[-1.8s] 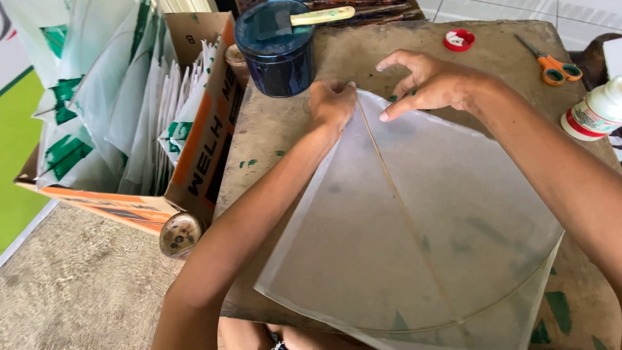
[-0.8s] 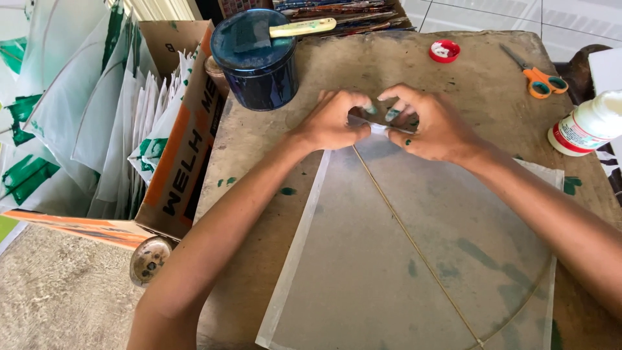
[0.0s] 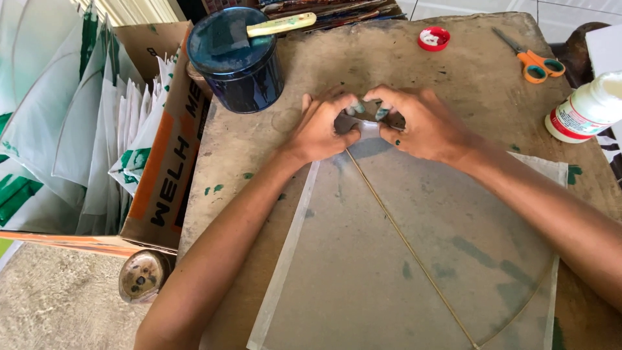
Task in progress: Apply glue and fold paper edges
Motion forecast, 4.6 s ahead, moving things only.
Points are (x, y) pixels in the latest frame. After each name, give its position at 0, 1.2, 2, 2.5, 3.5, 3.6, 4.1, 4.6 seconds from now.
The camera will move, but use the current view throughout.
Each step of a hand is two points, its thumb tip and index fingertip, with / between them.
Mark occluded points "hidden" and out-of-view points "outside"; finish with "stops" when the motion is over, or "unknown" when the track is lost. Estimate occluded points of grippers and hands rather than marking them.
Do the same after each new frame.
white paper kite with bamboo frame: (418, 262) (417, 254) (416, 251) (424, 254) stops
left hand: (358, 129)/(358, 110) (344, 135)/(350, 110) (332, 125)/(339, 108) (331, 126)/(341, 115) (323, 123)/(335, 111) stops
right hand: (382, 125)/(365, 99) (394, 119)/(377, 91) (369, 122)/(356, 95) (354, 136)/(336, 98) (337, 140)/(333, 91) (338, 139)/(333, 92) (340, 140)/(336, 92) (344, 143)/(339, 94)

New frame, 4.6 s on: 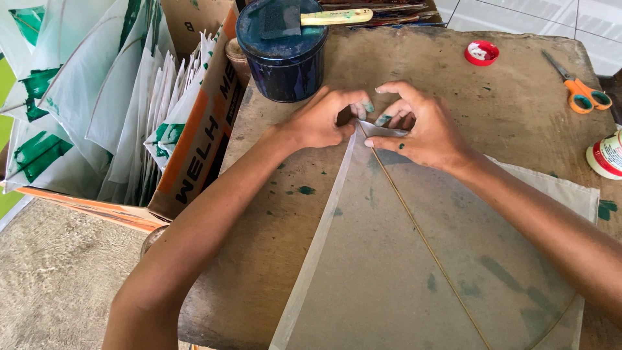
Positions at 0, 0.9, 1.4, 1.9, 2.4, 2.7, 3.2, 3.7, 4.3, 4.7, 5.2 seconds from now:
white paper kite with bamboo frame: (442, 264) (442, 266) (439, 268) (436, 269) (432, 265) (431, 264) (423, 254) (390, 248) (383, 243) (386, 241) (389, 244)
left hand: (353, 125)/(370, 111) (354, 127)/(363, 121) (350, 128)/(368, 119) (344, 130)/(368, 125) (346, 138)/(366, 133) (387, 152)/(375, 144) (474, 176)/(452, 172) (557, 196)/(548, 196) (568, 223)/(604, 223) (547, 211)/(611, 205) (515, 202)/(559, 221)
right hand: (373, 144)/(376, 94) (375, 146)/(379, 97) (385, 151)/(386, 100) (390, 154)/(390, 103) (459, 150)/(447, 110) (468, 160)/(476, 135) (511, 158)/(516, 123) (563, 199)/(563, 150) (549, 190)/(557, 144) (554, 187)/(566, 136) (566, 187)/(565, 134)

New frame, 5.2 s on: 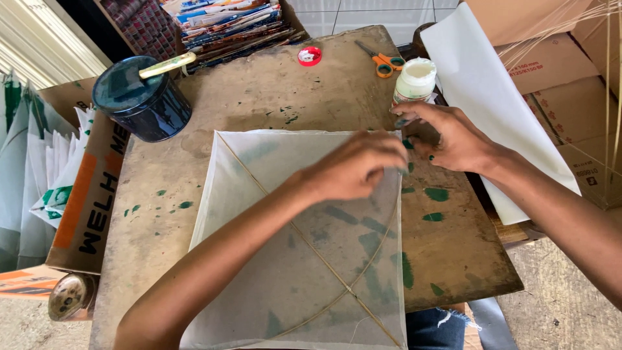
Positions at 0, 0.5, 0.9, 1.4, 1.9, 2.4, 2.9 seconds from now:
white paper kite with bamboo frame: (303, 236) (299, 230) (296, 232) (292, 232) (291, 231) (292, 233) (275, 232)
left hand: (379, 167)/(408, 171) (393, 193)/(399, 207) (385, 177)/(408, 197) (392, 174)/(405, 194) (389, 173)/(401, 193) (385, 168)/(394, 188) (380, 227)/(357, 210)
right hand: (416, 143)/(391, 105) (406, 148)/(382, 120) (407, 140)/(384, 114) (401, 146)/(381, 115) (395, 150)/(383, 116) (388, 152)/(387, 117) (374, 145)/(372, 102)

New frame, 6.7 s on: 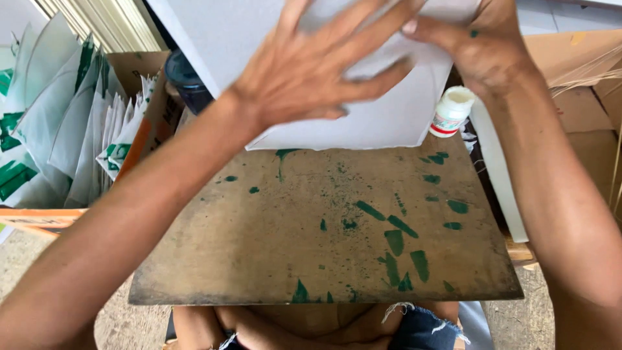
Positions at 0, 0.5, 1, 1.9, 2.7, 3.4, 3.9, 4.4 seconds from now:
white paper kite with bamboo frame: (326, 49) (337, 66) (333, 53) (325, 72) (326, 69) (321, 77) (320, 70) (322, 67)
left hand: (344, 102)/(412, 62) (338, 99)/(357, 106) (321, 104)/(336, 104) (318, 127)/(334, 127) (319, 129)/(343, 136) (294, 168)/(338, 156) (297, 127)/(328, 125) (303, 149)/(330, 138)
right hand: (401, 30)/outside (447, 30)/outside (399, 51)/(424, 9) (426, 45)/(433, 17) (421, 27)/(427, 8) unknown

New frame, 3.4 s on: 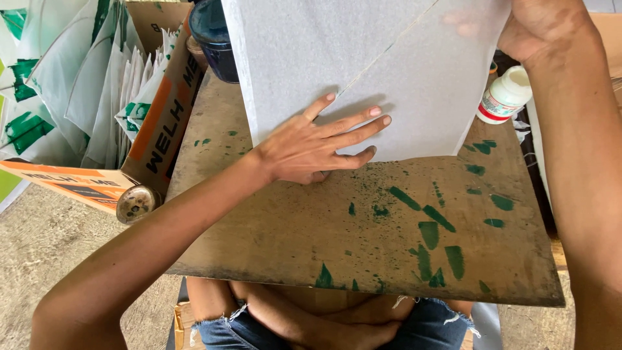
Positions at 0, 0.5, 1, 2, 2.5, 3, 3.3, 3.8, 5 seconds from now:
white paper kite with bamboo frame: (364, 58) (363, 49) (367, 47) (375, 33) (372, 33) (374, 26) (376, 28) (370, 38) (367, 60)
left hand: (321, 157)/(374, 151) (328, 112)/(366, 114) (333, 138)/(366, 129) (368, 135)/(421, 98) (404, 95)/(463, 72) (404, 95)/(470, 58) (387, 98)/(443, 67) (371, 116)/(465, 58) (325, 173)/(396, 138)

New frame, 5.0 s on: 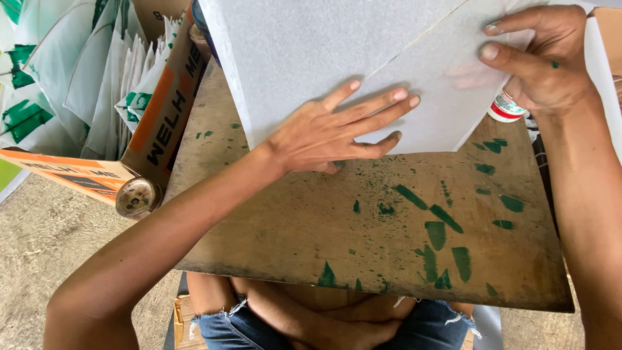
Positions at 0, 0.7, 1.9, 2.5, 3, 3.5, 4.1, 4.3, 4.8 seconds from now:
white paper kite with bamboo frame: (374, 53) (374, 64) (382, 81) (392, 93) (394, 67) (389, 56) (382, 58) (380, 59) (377, 57)
left hand: (329, 168)/(402, 134) (333, 163)/(389, 156) (331, 203)/(382, 168) (338, 220)/(388, 179) (353, 150)/(387, 148) (366, 131)/(383, 135) (366, 130)/(385, 132) (370, 134)/(389, 136) (379, 144)/(409, 138)
right hand: (482, 51)/(491, 28) (474, 57)/(479, 32) (474, 65)/(477, 42) (469, 88)/(471, 67) (493, 42)/(499, 21) (500, 26)/(505, 7) (493, 28)/(488, 3) (490, 29)/(487, 9) (487, 27)/(473, 13)

